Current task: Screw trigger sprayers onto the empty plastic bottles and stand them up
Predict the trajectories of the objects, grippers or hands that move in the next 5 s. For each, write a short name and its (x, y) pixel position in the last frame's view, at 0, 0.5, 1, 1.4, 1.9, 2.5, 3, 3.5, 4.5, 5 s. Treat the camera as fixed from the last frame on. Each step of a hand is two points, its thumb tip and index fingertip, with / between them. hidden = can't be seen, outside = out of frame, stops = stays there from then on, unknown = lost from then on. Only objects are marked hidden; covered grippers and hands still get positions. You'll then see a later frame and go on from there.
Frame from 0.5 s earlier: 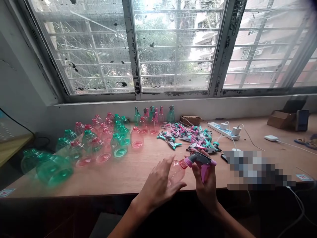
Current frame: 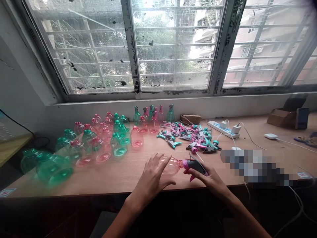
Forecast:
left hand: (173, 180)/(172, 157) (168, 169)/(159, 154) (168, 173)/(154, 150) (167, 175)/(158, 152) (169, 175)/(159, 152) (168, 175)/(158, 152) (167, 173)/(160, 152) (167, 174)/(162, 154) (167, 177)/(160, 154) (168, 178)/(159, 153)
right hand: (190, 169)/(186, 162) (196, 161)/(186, 159) (184, 166)/(183, 161) (185, 169)/(185, 163) (184, 170)/(185, 166) (186, 168)/(186, 166) (186, 167)/(186, 167) (188, 167)/(189, 169) (190, 167)/(189, 166) (189, 167)/(189, 166)

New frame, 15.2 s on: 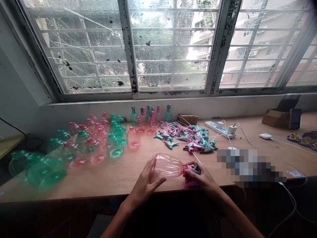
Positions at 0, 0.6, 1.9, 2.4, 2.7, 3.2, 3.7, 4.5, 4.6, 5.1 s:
left hand: (164, 177)/(159, 155) (162, 174)/(158, 154) (162, 175)/(157, 157) (159, 171)/(159, 162) (159, 171)/(159, 160) (160, 171)/(159, 159) (159, 171)/(158, 159) (158, 170)/(158, 162) stops

